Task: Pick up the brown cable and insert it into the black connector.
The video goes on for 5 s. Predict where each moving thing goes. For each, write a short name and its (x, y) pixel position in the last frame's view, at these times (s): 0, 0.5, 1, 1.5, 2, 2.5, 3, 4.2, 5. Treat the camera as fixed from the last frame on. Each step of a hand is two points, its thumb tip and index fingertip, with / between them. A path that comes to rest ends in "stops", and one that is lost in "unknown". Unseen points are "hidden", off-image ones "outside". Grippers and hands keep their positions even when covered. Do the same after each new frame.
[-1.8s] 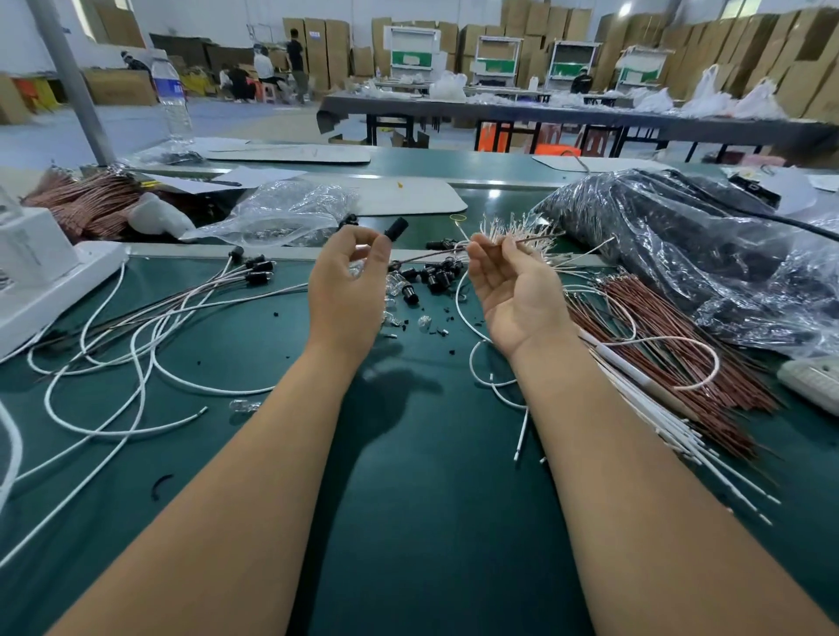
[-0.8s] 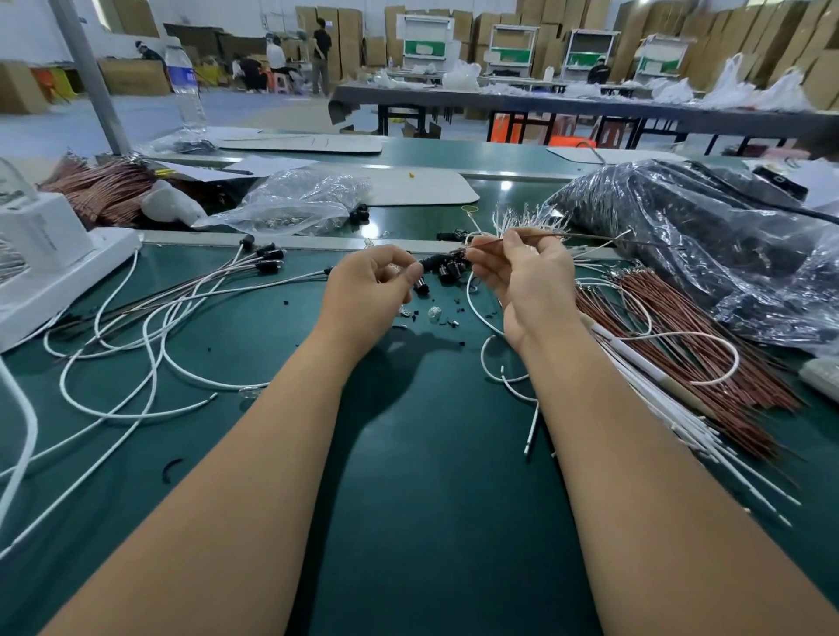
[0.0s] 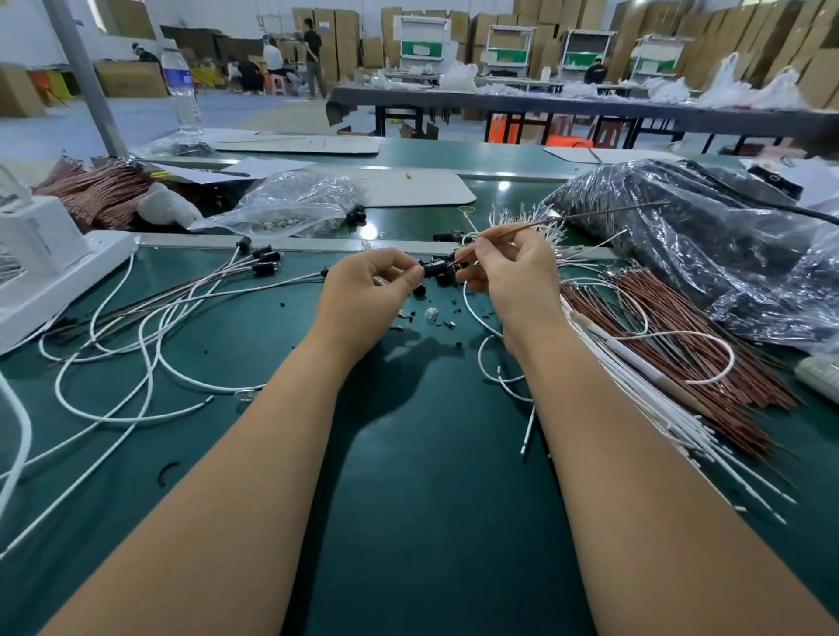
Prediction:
black connector with white cable: (434, 268) (436, 271) (436, 266) (449, 259) (433, 262) (428, 264) (434, 268) (431, 265) (425, 258)
brown cable: (564, 218) (560, 223) (522, 247) (469, 259) (419, 264) (343, 303) (341, 314) (336, 330) (326, 339)
left hand: (420, 268)/(423, 277) (419, 271)/(424, 276) (419, 268)/(428, 276) (366, 266)/(366, 274) (410, 266)/(423, 247) (405, 268)/(417, 259) (422, 274)/(423, 276) (415, 274)/(414, 293) (412, 271)/(423, 281)
right hand: (481, 243)/(481, 239) (451, 264)/(464, 253) (449, 245)/(426, 268) (451, 252)/(451, 255) (436, 256)/(434, 259) (437, 257)/(435, 260) (459, 263)/(449, 260) (459, 262)/(445, 260) (445, 257)/(434, 251)

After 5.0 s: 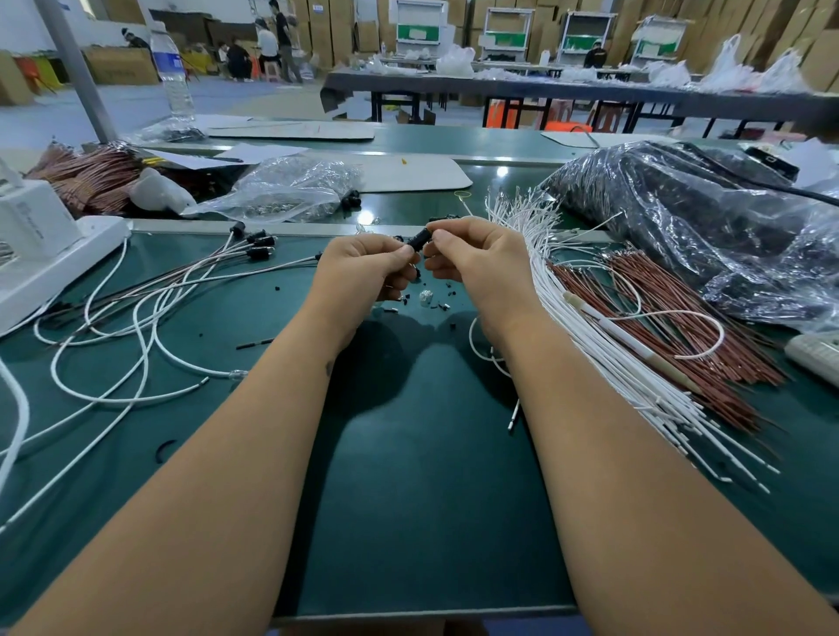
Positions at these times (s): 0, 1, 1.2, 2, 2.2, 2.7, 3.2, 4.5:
black connector with white cable: (419, 240) (427, 250) (428, 251) (420, 256) (397, 239) (416, 256) (422, 263) (423, 261)
brown cable: (321, 321) (329, 309) (329, 314) (327, 318) (324, 302) (315, 321) stops
left hand: (406, 254)/(418, 263) (415, 264)/(418, 275) (420, 266)/(419, 278) (403, 272)/(412, 280) (386, 250)/(393, 259) (406, 266)/(406, 280) (412, 269)/(419, 282) (411, 269)/(416, 282)
right hand: (439, 239)/(428, 233) (450, 243)/(443, 240) (450, 244)/(442, 239) (427, 249)/(428, 252) (413, 279)/(416, 279) (445, 242)/(431, 251) (450, 244)/(437, 254) (445, 247)/(443, 252)

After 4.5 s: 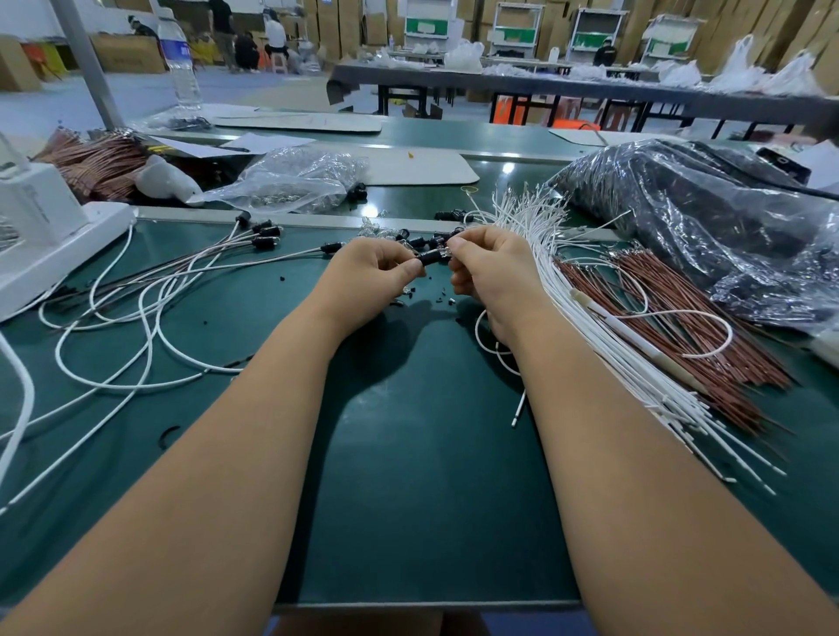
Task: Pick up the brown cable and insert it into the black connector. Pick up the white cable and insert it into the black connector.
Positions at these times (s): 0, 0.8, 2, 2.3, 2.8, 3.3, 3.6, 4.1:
black connector with white cable: (430, 256) (430, 260) (469, 216) (149, 98) (257, 218) stops
brown cable: (321, 319) (316, 322) (361, 208) (55, 117) (131, 259) (159, 261) stops
left hand: (417, 263)/(423, 277) (419, 262)/(422, 278) (329, 214)/(341, 245) (129, 107)/(133, 141) (155, 266)/(176, 242) (354, 248)/(369, 241) (404, 244)/(432, 239) (400, 245)/(427, 243)
right hand: (452, 242)/(451, 246) (444, 245)/(446, 258) (466, 215)/(490, 193) (343, 272)/(349, 264) (313, 339)/(336, 334) (378, 306)/(400, 311) (485, 280)/(492, 282) (476, 252)/(481, 262)

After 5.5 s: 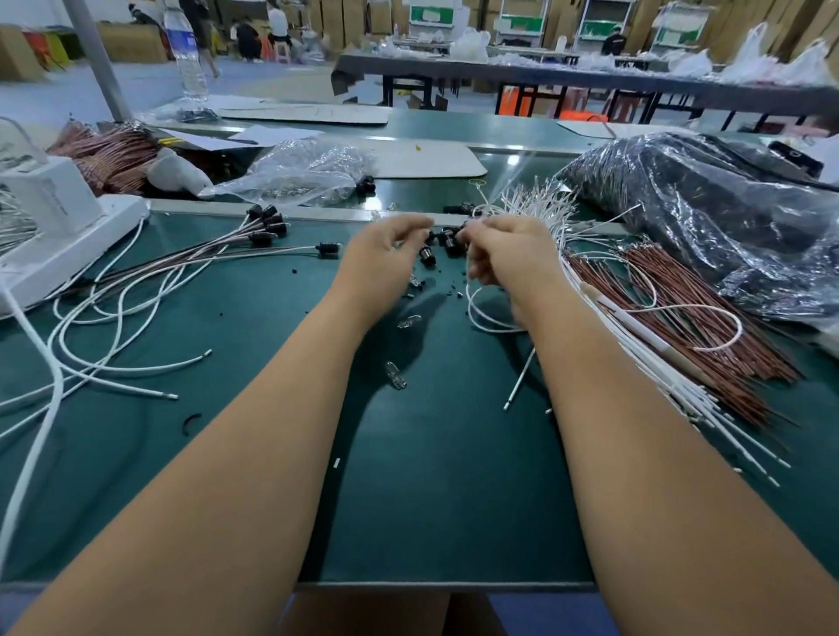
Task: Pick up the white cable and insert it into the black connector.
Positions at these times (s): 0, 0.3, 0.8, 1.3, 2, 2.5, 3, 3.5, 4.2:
white cable: (505, 216) (509, 209) (506, 213) (494, 212) (514, 213) (502, 215) (489, 219) (469, 225) (383, 238)
black connector: (427, 258) (424, 258) (415, 263) (445, 238) (435, 238) (430, 237) (436, 232) (426, 232) (446, 230)
left hand: (419, 232)/(431, 214) (401, 263)/(431, 244) (410, 264)/(426, 257) (440, 234)/(457, 231) (424, 247)/(431, 238) (425, 246)/(427, 226) (432, 245)/(424, 218) (427, 211)/(422, 249) (387, 222)/(394, 228)
right hand: (468, 235)/(459, 247) (483, 242)/(476, 255) (497, 225)/(487, 250) (486, 210)/(475, 211) (493, 208)/(483, 217) (482, 216)/(475, 227) (451, 230)/(448, 226) (423, 239)/(421, 235) (447, 228)/(447, 229)

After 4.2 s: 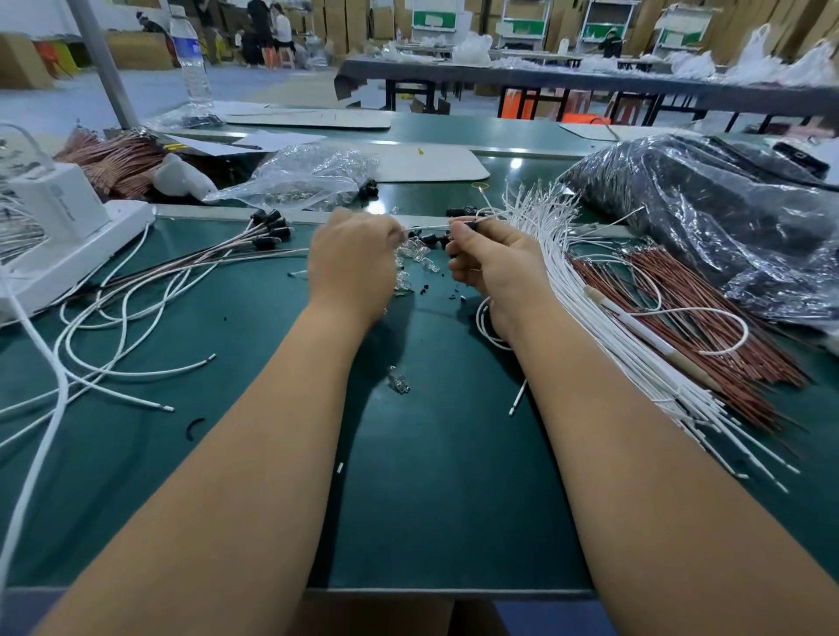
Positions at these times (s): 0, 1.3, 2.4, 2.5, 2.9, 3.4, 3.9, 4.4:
white cable: (387, 241) (308, 285) (300, 288) (299, 288) (297, 290) (297, 284) (299, 289) (288, 286)
black connector: (450, 233) (446, 238) (442, 244) (441, 244) (423, 242) (433, 242) (434, 244) (422, 233)
left hand: (390, 226)/(397, 231) (438, 239)/(442, 251) (429, 249)/(429, 249) (427, 249)/(427, 249) (407, 242)/(409, 243) (418, 244)/(422, 243) (419, 249)/(424, 249) (409, 242)/(405, 246)

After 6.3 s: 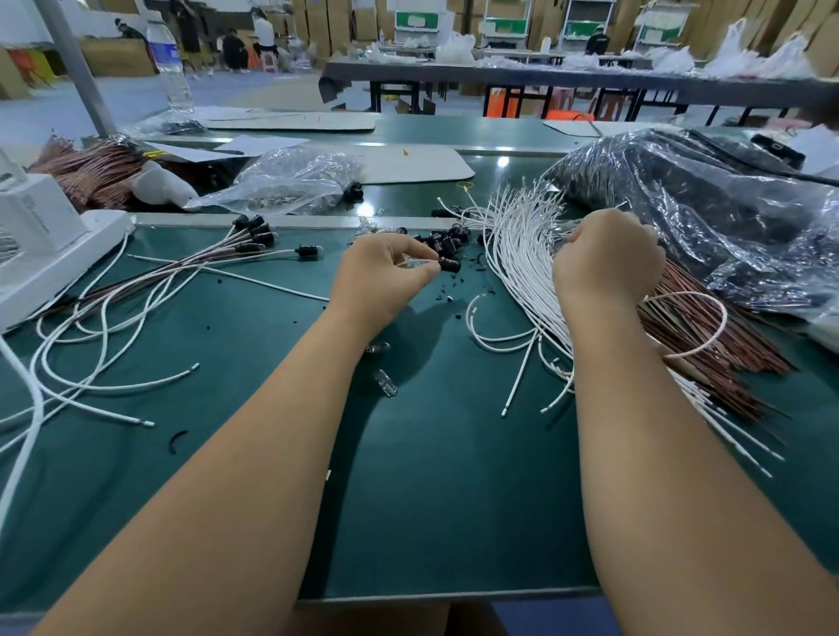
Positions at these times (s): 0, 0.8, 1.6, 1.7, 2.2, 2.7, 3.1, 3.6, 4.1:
white cable: (295, 292) (280, 292) (283, 280) (283, 280) (283, 280) (286, 281) (283, 280) (282, 280) (299, 259)
black connector: (450, 265) (390, 202) (405, 209) (408, 212) (422, 231) (426, 231) (423, 226) (423, 232) (456, 231)
brown cable: (629, 262) (548, 180) (497, 176) (497, 202) (522, 200) (525, 198) (519, 223) (491, 217) (417, 236)
left hand: (437, 261)/(439, 261) (381, 210)/(379, 212) (391, 219)/(392, 226) (395, 221)/(393, 229) (406, 232)/(409, 240) (413, 230)/(416, 237) (409, 224)/(412, 233) (420, 228)/(420, 234) (334, 243)/(335, 248)
right hand: (591, 238)/(589, 234) (536, 179)/(542, 172) (522, 193)/(516, 190) (492, 194)/(483, 196) (481, 207)/(474, 215) (466, 209)/(461, 216) (440, 218)/(433, 232) (427, 220)/(418, 232) (458, 225)/(464, 226)

